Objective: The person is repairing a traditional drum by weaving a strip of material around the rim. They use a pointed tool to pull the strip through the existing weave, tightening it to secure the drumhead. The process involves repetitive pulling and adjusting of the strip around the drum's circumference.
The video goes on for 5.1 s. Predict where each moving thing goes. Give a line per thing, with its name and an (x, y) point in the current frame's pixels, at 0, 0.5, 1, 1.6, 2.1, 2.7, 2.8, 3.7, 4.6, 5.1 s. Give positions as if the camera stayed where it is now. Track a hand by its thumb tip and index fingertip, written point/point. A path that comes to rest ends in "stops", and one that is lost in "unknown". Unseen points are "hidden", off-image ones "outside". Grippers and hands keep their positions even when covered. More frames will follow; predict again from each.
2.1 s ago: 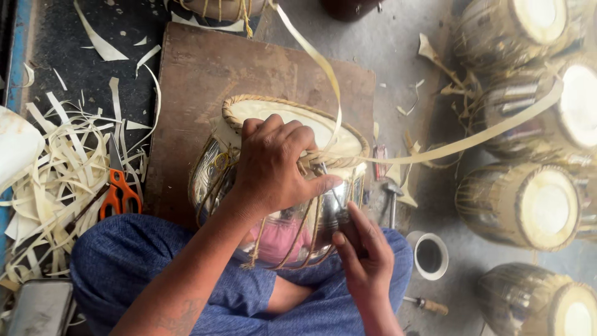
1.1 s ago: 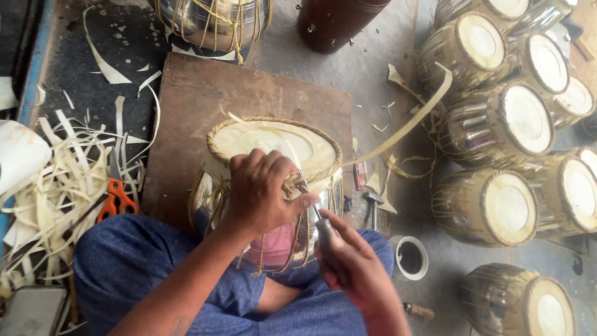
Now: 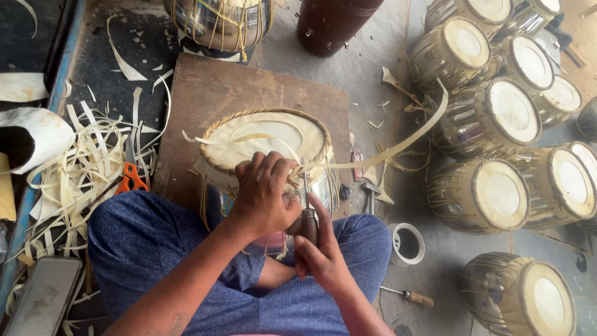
metal drum with cream head and braided rim: (269, 175) (275, 172) (279, 172) (283, 172) (284, 175) (279, 173) (277, 173) (268, 170) (270, 172) (278, 169)
awl with dark brown wooden handle: (309, 219) (305, 223) (304, 225) (303, 237) (303, 237) (303, 237) (303, 237) (303, 237) (304, 233) (301, 226)
long cream rawhide strip: (399, 147) (399, 147) (399, 147) (325, 215) (314, 125) (279, 144) (278, 148) (276, 132) (287, 108) (299, 111)
left hand: (295, 199)/(295, 164) (297, 205)/(296, 180) (299, 199)/(293, 184) (298, 190)/(298, 183) (295, 175)/(283, 169) (300, 185)/(293, 178) (296, 179)/(290, 178) (293, 174)/(284, 174) (295, 169)/(291, 161) (283, 154)/(282, 145)
right hand: (299, 234)/(315, 197) (296, 243)/(309, 214) (304, 236)/(312, 210) (333, 234)/(323, 241) (333, 196)/(336, 185) (304, 194)/(300, 175) (311, 189)/(315, 167) (303, 183)/(303, 168) (301, 242)/(293, 207) (295, 249)/(303, 217)

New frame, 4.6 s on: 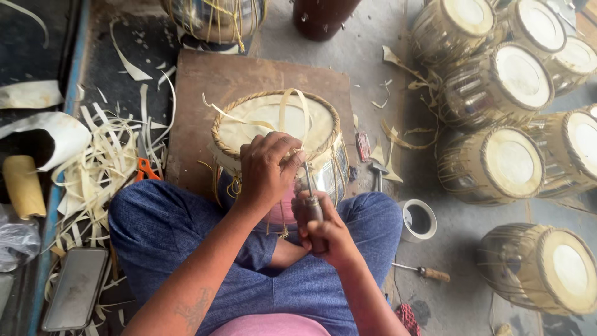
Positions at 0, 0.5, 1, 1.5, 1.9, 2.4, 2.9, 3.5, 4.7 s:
metal drum with cream head and braided rim: (280, 157) (287, 155) (294, 147) (326, 165) (316, 166) (314, 168) (322, 157) (322, 157) (352, 163)
awl with dark brown wooden handle: (314, 215) (312, 207) (417, 288) hidden hidden hidden (433, 324) (403, 324) (412, 221)
long cream rawhide strip: (294, 93) (305, 97) (312, 202) (337, 218) (328, 196) (336, 209) (307, 194) (327, 257) (327, 257)
left hand: (304, 153)/(300, 145) (292, 140)/(291, 131) (292, 147)/(288, 144) (330, 161)/(337, 131) (324, 170)/(332, 155) (327, 160)/(323, 154) (327, 167)/(325, 158) (324, 145)/(311, 147) (365, 157)/(345, 150)
right hand: (312, 223)/(303, 192) (306, 231)/(314, 200) (407, 290)/(420, 276) (357, 209)/(358, 204) (332, 220)/(340, 221) (347, 229)/(357, 216) (317, 201)/(320, 198) (400, 317)/(411, 322) (383, 234)/(393, 206)

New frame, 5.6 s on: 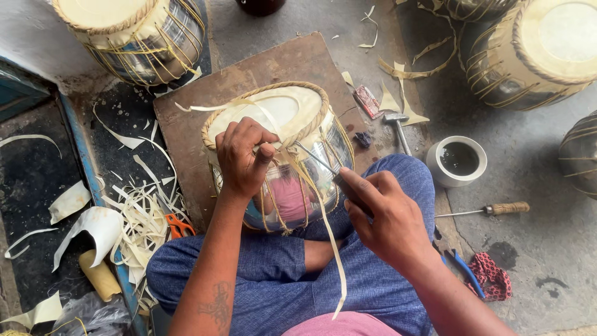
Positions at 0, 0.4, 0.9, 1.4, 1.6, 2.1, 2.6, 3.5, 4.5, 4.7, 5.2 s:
metal drum with cream head and braided rim: (278, 157) (277, 159) (265, 157) (262, 158) (259, 160) (253, 154) (262, 156) (282, 187) (278, 183) (275, 185) (272, 181)
awl with dark brown wooden handle: (348, 189) (346, 188) (339, 187) (327, 195) (323, 200) (312, 199) (310, 201) (330, 247) stops
long cream rawhide strip: (238, 103) (238, 103) (238, 103) (238, 103) (238, 103) (238, 103) (238, 103) (300, 198) (258, 184) stops
left hand: (273, 147)/(273, 142) (301, 152)/(271, 144) (311, 163)/(266, 157) (297, 168)/(255, 163) (293, 168)/(253, 163) (283, 153)/(254, 156) (275, 159)/(270, 159) (291, 195)/(274, 189) (288, 201)/(287, 199) (291, 204)/(287, 199) (298, 202)/(290, 205)
right hand: (350, 205)/(344, 171) (347, 206)/(341, 172) (343, 206)/(336, 169) (332, 216)/(323, 181) (326, 221)/(321, 186) (319, 212)/(316, 185) (311, 225)/(313, 188) (347, 209)/(345, 205) (389, 328)/(372, 307) (379, 314)/(362, 297) (311, 203)/(310, 199)

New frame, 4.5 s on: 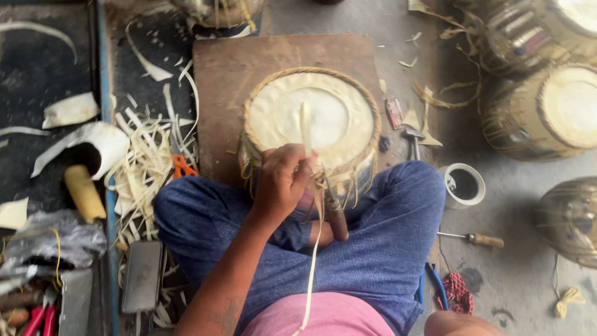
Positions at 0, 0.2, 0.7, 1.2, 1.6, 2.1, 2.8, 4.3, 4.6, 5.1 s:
metal drum with cream head and braided rim: (310, 138) (309, 139) (307, 136) (313, 134) (310, 132) (301, 123) (314, 134) (298, 125) (291, 126) (303, 135)
awl with dark brown wooden handle: (335, 213) (335, 213) (335, 213) (329, 211) (324, 186) (338, 170) hidden (427, 279) (414, 274) (480, 204)
long cream rawhide strip: (305, 123) (307, 124) (306, 126) (314, 129) (325, 71) (319, 49) (312, 243) stops
left hand: (313, 157)/(312, 156) (314, 160)/(312, 156) (320, 162)/(311, 163) (327, 170)/(320, 167) (328, 118)/(327, 112) (317, 91)/(314, 81) (320, 149)/(320, 135) (309, 186)/(308, 183) (307, 191)/(305, 188) (306, 192)/(301, 193)
right hand: (378, 283)/(371, 259) (374, 268)/(366, 248) (328, 169)/(329, 166) (327, 214)/(336, 203) (323, 182)/(320, 168) (334, 174)/(329, 185) (399, 185)/(397, 181) (454, 242)/(458, 252) (402, 281)/(420, 275) (473, 206)/(488, 203)

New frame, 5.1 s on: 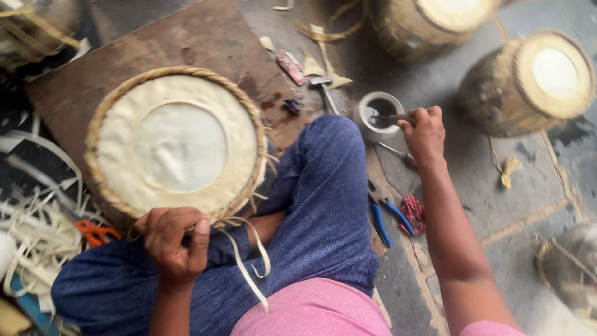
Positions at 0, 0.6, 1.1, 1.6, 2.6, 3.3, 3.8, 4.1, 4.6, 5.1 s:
metal drum with cream head and braided rim: (179, 154) (173, 165) (164, 155) (159, 154) (179, 152) (179, 152) (172, 158) (179, 153) (176, 160) (171, 156)
awl with dark brown wooden handle: (403, 119) (347, 91) (109, 162) (25, 184) (88, 233) stops
long cream rawhide strip: (243, 266) (243, 266) (243, 266) (243, 266) (243, 266) (236, 267) (209, 308) (202, 298) (211, 295) (257, 254)
left hand: (208, 219)/(204, 222) (175, 211)/(171, 210) (163, 216)/(165, 205) (147, 213)/(155, 196) (138, 254)/(141, 242) (196, 253)/(213, 252) (218, 236)/(171, 223) (215, 236)/(183, 221) (185, 235)/(180, 220) (195, 230)/(177, 212)
right hand: (400, 122)/(412, 113) (355, 61)/(367, 40) (182, 106)/(170, 119) (60, 149)/(85, 170) (221, 177)/(225, 174) (285, 241)/(289, 239) (238, 251)/(227, 250) (223, 216)/(219, 218) (259, 226)/(261, 222) (327, 298)/(326, 294)

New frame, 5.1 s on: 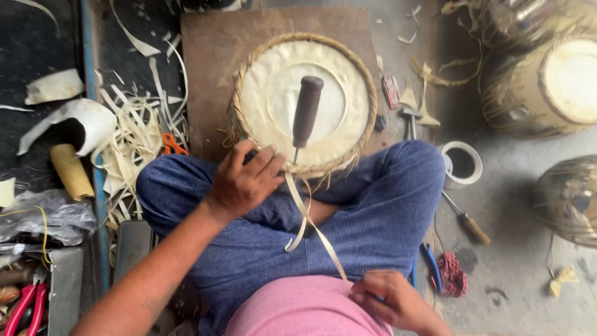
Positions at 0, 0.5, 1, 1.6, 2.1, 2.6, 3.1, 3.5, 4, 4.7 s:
awl with dark brown wooden handle: (306, 114) (306, 114) (306, 114) (306, 114) (306, 114) (300, 122) (314, 124) (306, 104) hidden hidden
long cream rawhide strip: (312, 226) (316, 229) (306, 240) (285, 238) (278, 240) (277, 244) (278, 233) (295, 211) (299, 203) (299, 203)
left hand: (283, 177)/(283, 154) (285, 192)/(276, 188) (283, 198)/(292, 209) (316, 237)/(321, 215) (277, 197)/(277, 193) (277, 198)/(278, 193) (285, 191)/(279, 188) (287, 182)/(302, 172) (299, 188)/(304, 176) (309, 199)/(290, 156)
right hand: (358, 294)/(357, 291) (354, 291)/(350, 282) (354, 258)/(346, 251) (319, 234)/(322, 227) (321, 142)/(338, 117) (285, 94)/(281, 83) (289, 99)/(290, 93) (281, 101)/(290, 82) (453, 25)/(447, 43) (445, 166)/(448, 159)

